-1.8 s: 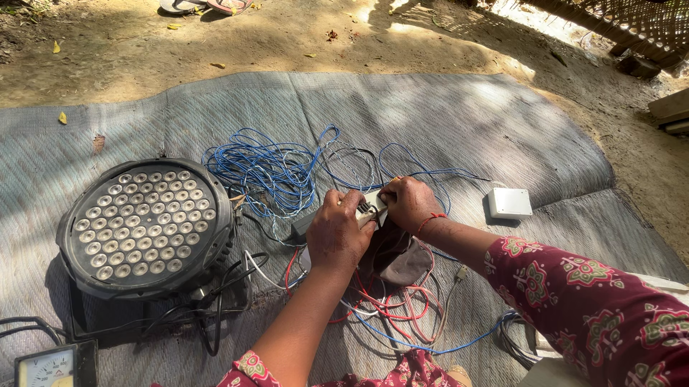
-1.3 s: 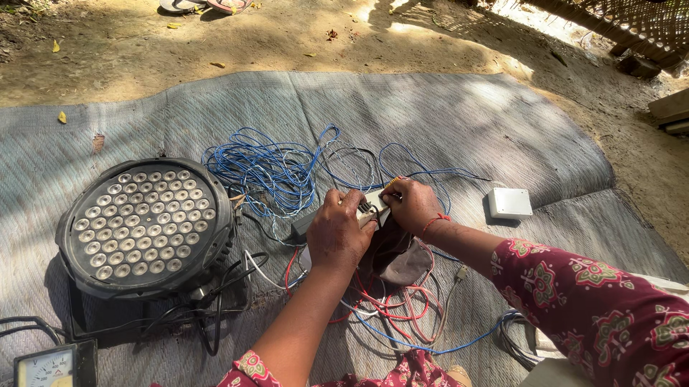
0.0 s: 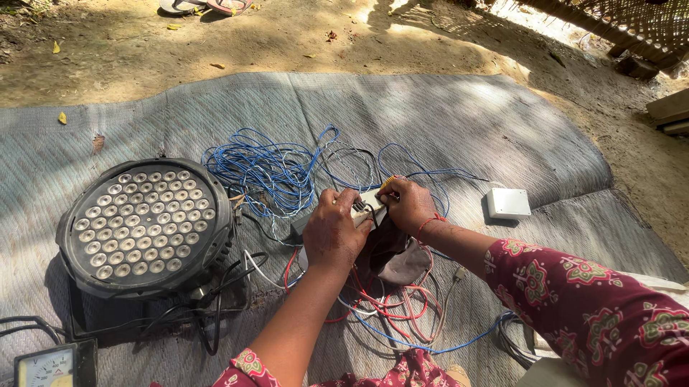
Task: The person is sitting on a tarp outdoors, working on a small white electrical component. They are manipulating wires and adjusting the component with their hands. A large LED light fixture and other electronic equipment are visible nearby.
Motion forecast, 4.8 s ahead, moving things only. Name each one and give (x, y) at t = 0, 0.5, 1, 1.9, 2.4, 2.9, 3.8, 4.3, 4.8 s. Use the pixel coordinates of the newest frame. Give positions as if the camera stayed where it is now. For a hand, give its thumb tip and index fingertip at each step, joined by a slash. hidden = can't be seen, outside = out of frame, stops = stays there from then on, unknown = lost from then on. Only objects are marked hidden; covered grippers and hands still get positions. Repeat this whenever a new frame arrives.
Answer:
right hand: (382, 198)/(382, 194) (377, 200)/(377, 196) (379, 198)/(380, 195) (379, 199)/(378, 197) (372, 198)/(371, 196) (368, 199)/(368, 196) (365, 197)/(360, 196) (366, 194)/(363, 194) (371, 193)/(366, 193)

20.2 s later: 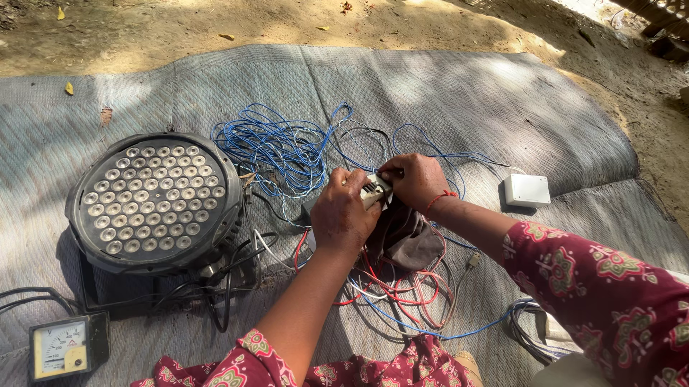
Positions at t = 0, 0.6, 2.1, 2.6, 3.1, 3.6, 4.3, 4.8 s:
white electrical component with terminals: (372, 191) (378, 191) (379, 192) (371, 194) (379, 191) (371, 196) (362, 203) (368, 203)
left hand: (377, 205)/(366, 182) (380, 206)/(365, 183) (382, 208)/(366, 185) (376, 208)/(366, 186) (381, 208)/(365, 187) (372, 207)/(356, 188) (360, 229)/(341, 202) (361, 225)/(347, 198)
right hand: (385, 173)/(381, 172) (392, 179)/(389, 175) (394, 180)/(391, 179) (383, 185)/(381, 179) (394, 181)/(391, 178) (393, 183)/(389, 181) (388, 199)/(379, 192) (403, 181)/(400, 177)

